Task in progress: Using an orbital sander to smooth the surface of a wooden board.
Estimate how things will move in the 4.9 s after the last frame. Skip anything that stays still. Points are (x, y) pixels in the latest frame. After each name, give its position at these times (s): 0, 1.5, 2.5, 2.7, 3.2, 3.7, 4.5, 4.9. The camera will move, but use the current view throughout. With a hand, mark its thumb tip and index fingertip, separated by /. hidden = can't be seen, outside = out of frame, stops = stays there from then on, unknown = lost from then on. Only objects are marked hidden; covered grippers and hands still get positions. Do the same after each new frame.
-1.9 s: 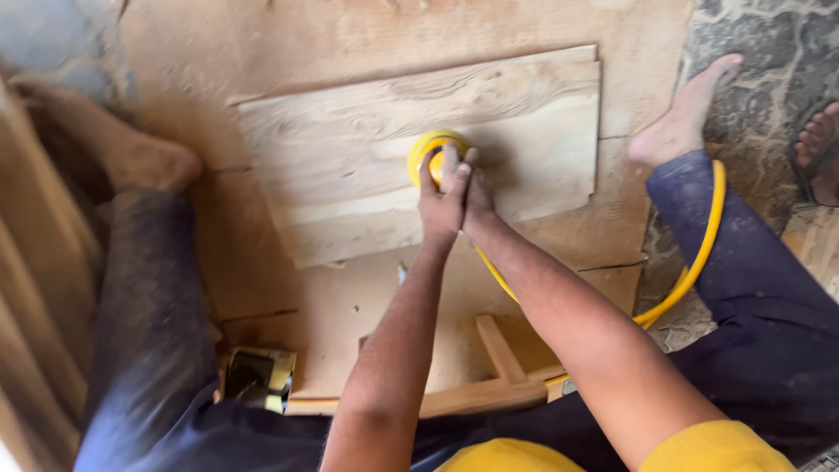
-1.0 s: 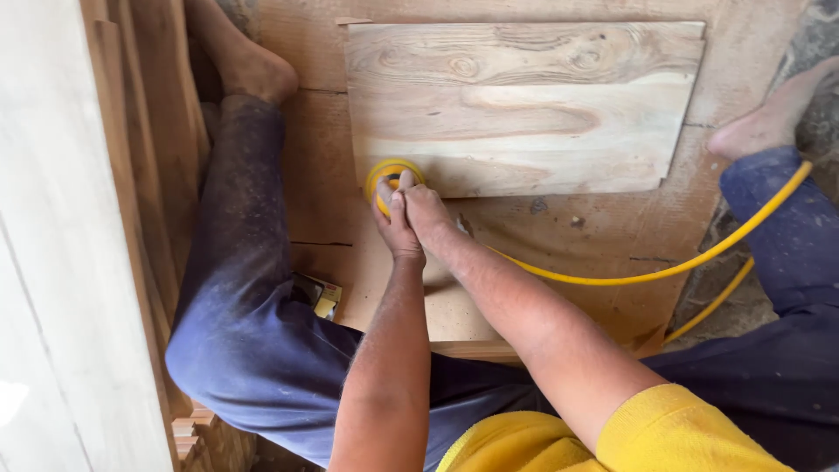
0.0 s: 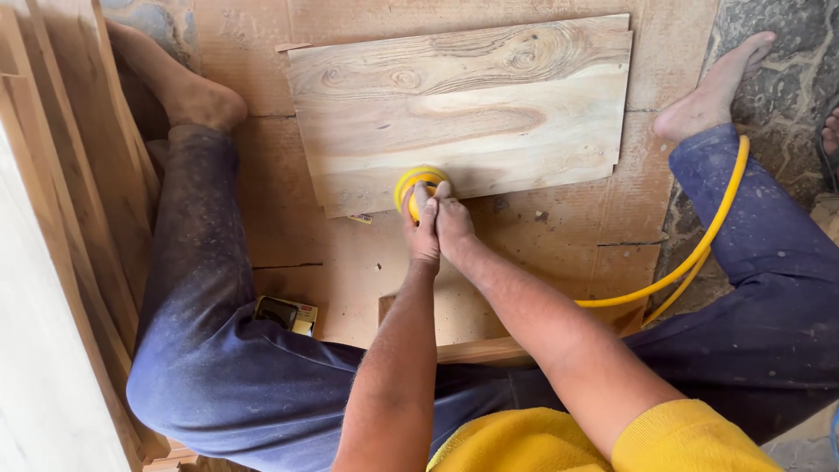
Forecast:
yellow orbital sander: (422, 194) (507, 165) (572, 149) (586, 145) (549, 157) (534, 185) (552, 160) (508, 156)
left hand: (432, 200)/(414, 186) (529, 173)/(503, 155) (599, 160)/(573, 139) (614, 157)/(587, 135) (580, 168)/(551, 148) (562, 184)/(532, 172) (583, 164)/(554, 150) (531, 160)/(503, 146)
right hand: (425, 196)/(437, 201) (518, 155)/(525, 175) (592, 138)/(586, 163) (603, 140)/(601, 156) (562, 158)/(563, 168) (535, 189)/(542, 186) (563, 160)/(561, 174) (513, 165)/(512, 174)

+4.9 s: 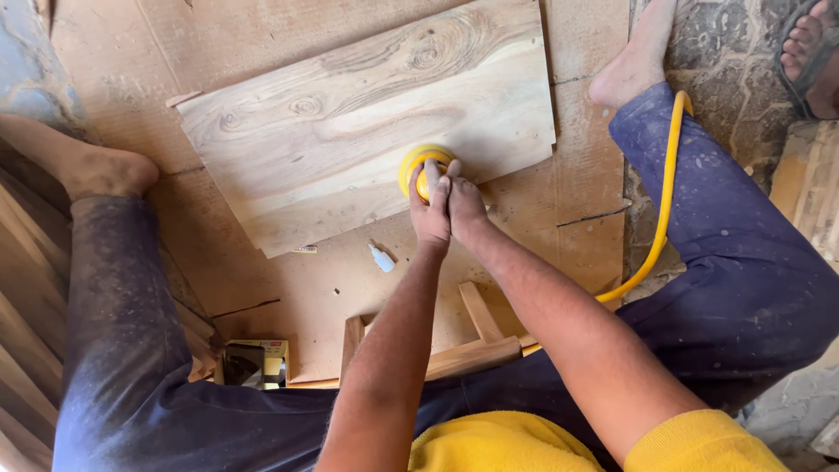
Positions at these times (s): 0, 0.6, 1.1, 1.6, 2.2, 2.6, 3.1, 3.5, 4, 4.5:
yellow orbital sander: (429, 174) (520, 174) (513, 175) (514, 171) (547, 136) (553, 79) (435, 32) (316, 71) (212, 138) (236, 194)
left hand: (447, 179)/(421, 165) (553, 184)/(521, 163) (551, 183)/(516, 162) (554, 182)/(522, 159) (584, 147)/(550, 125) (596, 84)/(556, 64) (471, 27)/(434, 18) (330, 64)/(308, 59) (208, 140)/(201, 134) (233, 203)/(226, 191)
right hand: (438, 181)/(443, 187) (512, 187)/(534, 170) (509, 183)/(529, 175) (517, 181)/(528, 176) (535, 152)/(563, 133) (553, 89)/(571, 74) (456, 7)/(460, 34) (322, 63)/(340, 85) (212, 143)/(215, 135) (251, 200)/(228, 183)

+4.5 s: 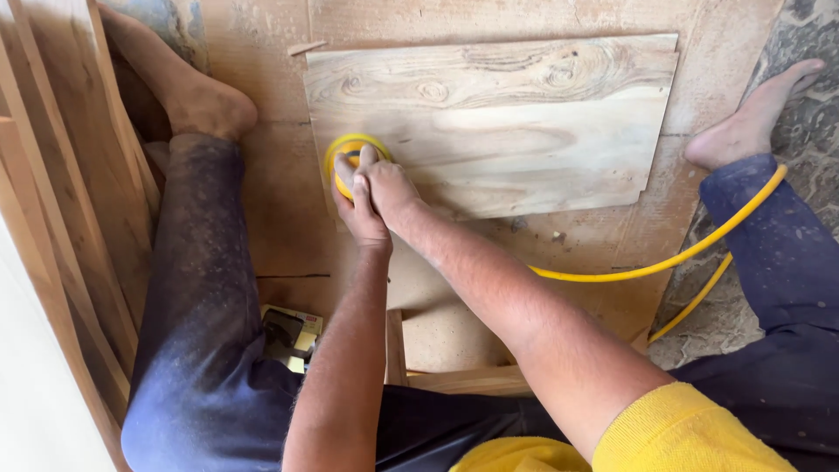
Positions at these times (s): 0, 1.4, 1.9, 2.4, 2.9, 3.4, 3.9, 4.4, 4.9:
yellow orbital sander: (357, 165) (538, 198) (570, 213) (553, 252) (575, 235) (594, 127) (673, 44) (635, 15) (532, 11)
wooden board with notched corners: (488, 130) (503, 118) (540, 131) (561, 138) (522, 111) stops
left hand: (360, 174)/(343, 159) (537, 54)/(518, 35) (580, 116)/(574, 89) (566, 213)/(588, 183) (533, 202)/(538, 170) (644, 149)/(617, 107) (738, 51)/(665, 32) (692, 21)/outside (570, 12)/(519, 0)
right hand: (367, 175)/(350, 153) (540, 221)/(548, 187) (570, 238)/(571, 211) (558, 271)/(548, 238) (572, 256)/(580, 229) (587, 138)/(598, 127) (670, 45)/(687, 39) (649, 4)/(647, 15) outside/(542, 13)

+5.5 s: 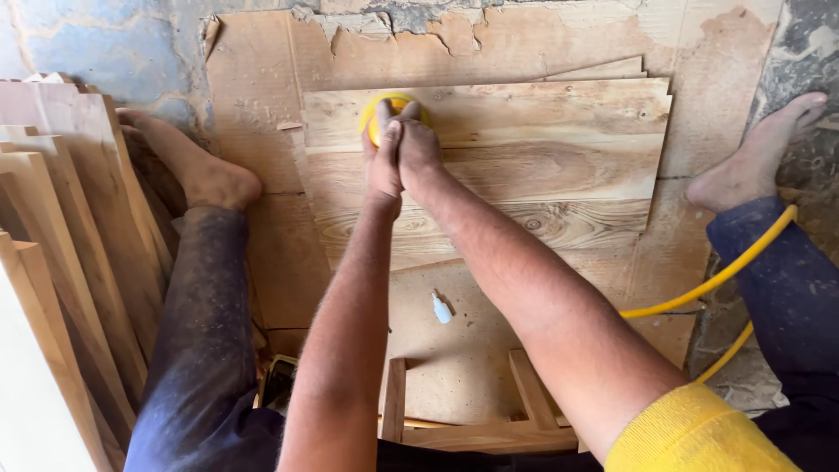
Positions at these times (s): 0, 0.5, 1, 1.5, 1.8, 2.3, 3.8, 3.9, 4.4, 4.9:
yellow orbital sander: (391, 122) (511, 125) (573, 118) (646, 135) (662, 148) (560, 147) (620, 145) (628, 142) (655, 146) (582, 151)
left hand: (395, 122)/(376, 114) (533, 126)/(510, 109) (605, 124)/(574, 103) (691, 148)/(652, 121) (710, 164)/(669, 135) (592, 159)/(564, 133) (650, 163)/(626, 133) (660, 163)/(634, 131) (695, 165)/(655, 132) (620, 174)/(577, 141)
right hand: (384, 103)/(400, 121) (522, 102)/(527, 123) (599, 97)/(589, 120) (674, 125)/(660, 145) (692, 142)/(672, 160) (587, 142)/(569, 149) (652, 141)/(629, 157) (662, 141)/(639, 157) (654, 145)/(661, 144) (586, 156)/(597, 142)

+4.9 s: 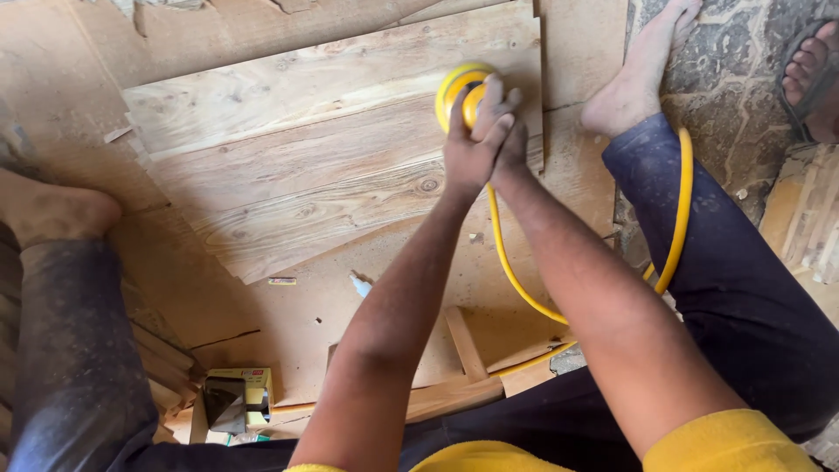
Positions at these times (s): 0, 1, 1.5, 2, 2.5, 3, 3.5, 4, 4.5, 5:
yellow orbital sander: (471, 101) (356, 175) (464, 136) (553, 132) (451, 169) (336, 213) (417, 205) (508, 194) (459, 209) (424, 218)
left hand: (508, 120)/(462, 90) (377, 175)/(364, 162) (502, 143)/(488, 119) (606, 142)/(589, 107) (479, 178)/(476, 161) (344, 224)/(342, 211) (437, 216)/(432, 204) (539, 202)/(532, 189) (489, 213)/(483, 201) (435, 223)/(437, 215)
right hand: (478, 105)/(489, 87) (352, 179)/(367, 183) (463, 154)/(479, 141) (547, 143)/(555, 131) (448, 190)/(462, 168) (332, 227)/(347, 212) (418, 221)/(430, 209) (502, 215)/(518, 190) (452, 222)/(465, 201) (423, 243)/(433, 223)

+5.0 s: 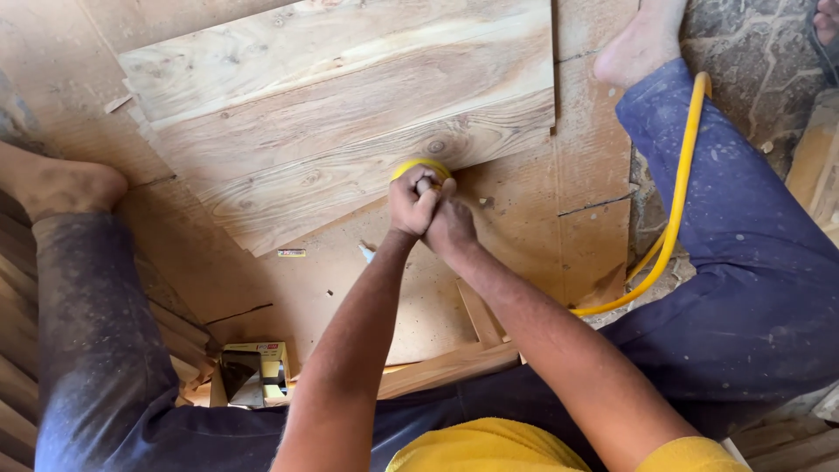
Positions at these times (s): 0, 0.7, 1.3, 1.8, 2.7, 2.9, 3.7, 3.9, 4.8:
yellow orbital sander: (422, 186) (515, 151) (567, 104) (557, 90) (558, 108) (571, 104) (572, 52) (540, 23) (541, 99)
left hand: (432, 190)/(433, 181) (544, 153)/(539, 145) (615, 110)/(606, 90) (601, 120)/(537, 95) (594, 131)/(550, 101) (608, 127)/(563, 98) (622, 71)/(564, 45) (590, 40)/(528, 19) (588, 101)/(538, 81)
right hand: (422, 212)/(432, 192) (505, 175)/(526, 156) (559, 127)/(587, 104) (577, 86)/(611, 59) (572, 113)/(602, 88) (572, 113)/(602, 88) (569, 60)/(602, 33) (543, 30)/(567, 6) (541, 103)/(563, 84)

